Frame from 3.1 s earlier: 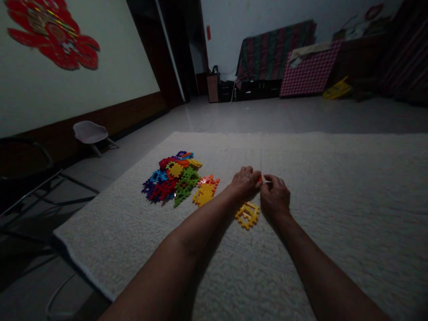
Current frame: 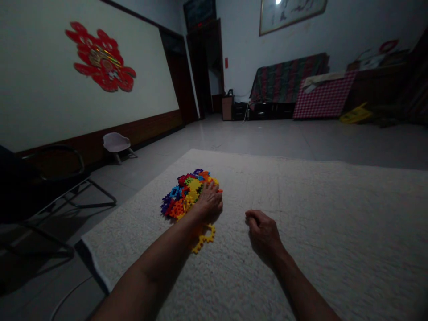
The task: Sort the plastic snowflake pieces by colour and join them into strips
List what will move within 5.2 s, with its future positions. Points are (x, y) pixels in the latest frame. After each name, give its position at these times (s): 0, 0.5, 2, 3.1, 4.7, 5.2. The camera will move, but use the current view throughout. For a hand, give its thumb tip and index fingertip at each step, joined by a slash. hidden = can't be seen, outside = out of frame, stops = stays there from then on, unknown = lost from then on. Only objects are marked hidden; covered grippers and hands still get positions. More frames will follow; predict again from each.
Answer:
pile of multicoloured snowflake pieces: (189, 195) (187, 193) (191, 202) (196, 205) (223, 223) (220, 219)
orange lattice snowflake piece: (219, 192) (210, 187) (210, 187) (215, 190) hidden hidden
left hand: (221, 202)/(220, 200) (205, 190)/(205, 189) (179, 175)/(180, 175) (196, 173)/(199, 175) (214, 166)/(208, 167) (224, 172)/(218, 174)
right hand: (250, 218)/(245, 217) (250, 217)/(245, 216) (251, 218)/(245, 216) (256, 212)/(253, 209) (269, 208)/(268, 205) (268, 207)/(266, 205)

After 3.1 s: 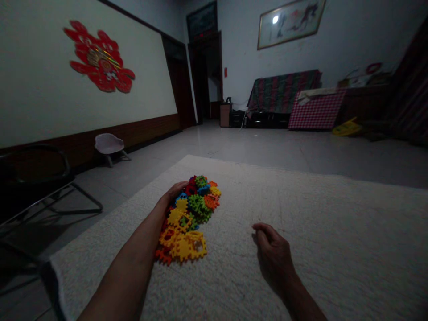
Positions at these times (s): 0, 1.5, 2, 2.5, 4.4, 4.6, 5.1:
pile of multicoloured snowflake pieces: (190, 218) (218, 237) (217, 235) (221, 231) (218, 235) (220, 236) (231, 239)
purple snowflake strip: hidden (156, 222) (156, 222) (156, 222) (199, 209) (205, 208) (230, 204)
left hand: (192, 183)/(195, 185) (211, 175)/(204, 175) (221, 182)/(215, 184) (235, 177)/(232, 183) (195, 197)/(198, 197) unknown
right hand: (257, 231)/(254, 228) (272, 227)/(270, 223) (271, 227)/(267, 222) (271, 227)/(267, 222) (330, 259)/(319, 251) stops

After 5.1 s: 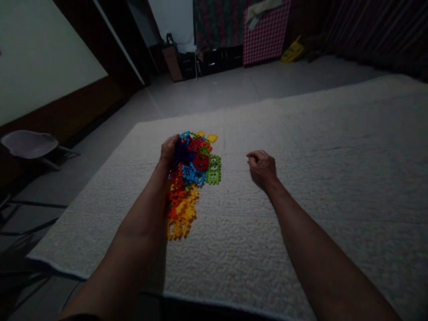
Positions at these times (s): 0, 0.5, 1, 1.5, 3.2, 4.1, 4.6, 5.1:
pile of multicoloured snowflake pieces: (190, 177) (187, 179) (189, 177) (190, 177) (192, 176) (192, 170) (194, 167) (195, 164)
left hand: (179, 133)/(182, 136) (158, 143)/(166, 143) (156, 182)/(160, 186) (165, 173)/(170, 180) unknown
right hand: (252, 159)/(246, 158) (252, 159)/(246, 157) (253, 160)/(248, 157) (252, 159)/(247, 157) (218, 184)/(220, 175) (214, 195)/(215, 180) (219, 189)/(219, 178) (222, 187)/(220, 176)

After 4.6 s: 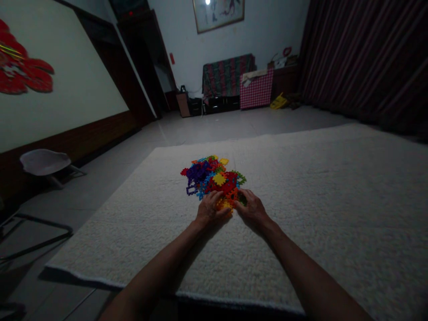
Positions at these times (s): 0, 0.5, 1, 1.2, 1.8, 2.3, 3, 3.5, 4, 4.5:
left hand: (227, 208)/(223, 193) (228, 204)/(224, 192) (231, 199)/(228, 188) (230, 199)/(227, 189) (230, 198)/(227, 189) (230, 199)/(228, 190) (226, 197)/(228, 190) (226, 195)/(226, 190) (223, 171)/(224, 166) (213, 159)/(211, 158)
right hand: (236, 201)/(235, 192) (238, 199)/(235, 190) (238, 197)/(236, 189) (238, 198)/(236, 189) (236, 199)/(235, 192) (237, 200)/(235, 197) (237, 200)/(234, 199) (237, 199)/(234, 199) (232, 177)/(229, 175) (239, 175)/(237, 174)

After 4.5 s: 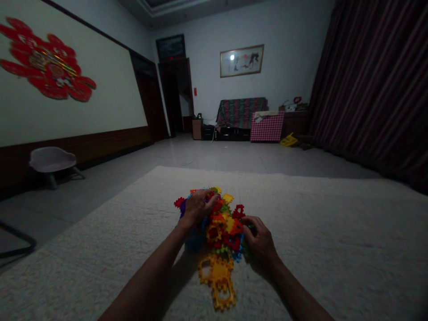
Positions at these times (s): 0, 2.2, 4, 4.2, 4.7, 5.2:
pile of multicoloured snowflake pieces: (215, 227) (230, 241) (237, 245) (236, 244) (246, 243) (247, 239)
left hand: (214, 196)/(212, 193) (231, 184)/(229, 188) (213, 218)/(216, 217) (215, 217)/(219, 218) (225, 212)/(230, 215) (205, 207)/(208, 214)
right hand: (245, 226)/(242, 223) (260, 214)/(256, 212) (268, 241)/(266, 231) (267, 241)/(265, 230) (276, 234)/(273, 226) (286, 232)/(282, 226)

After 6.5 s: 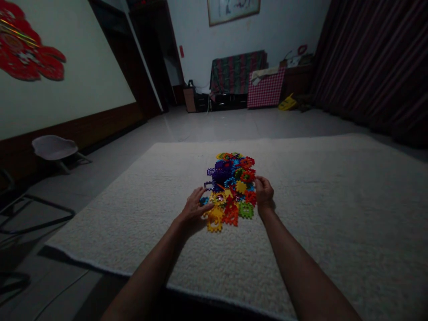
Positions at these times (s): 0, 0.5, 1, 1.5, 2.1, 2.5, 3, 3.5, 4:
pile of multicoloured snowflake pieces: (230, 187) (232, 187) (234, 180) (236, 178) (234, 175) stops
left hand: (212, 206)/(207, 190) (229, 232)/(227, 199) (248, 214)/(246, 191) (246, 177)/(246, 166) (234, 215)/(237, 198) (245, 197)/(248, 197) (219, 184)/(219, 186) (244, 182)/(248, 181) (241, 180)/(246, 179)
right hand: (257, 180)/(255, 178) (253, 193)/(254, 188) (262, 191)/(262, 186) (263, 191)/(262, 185) (249, 199)/(254, 186) (252, 191)/(253, 183) (260, 186)/(258, 184) (263, 186)/(261, 184) (259, 187)/(255, 189)

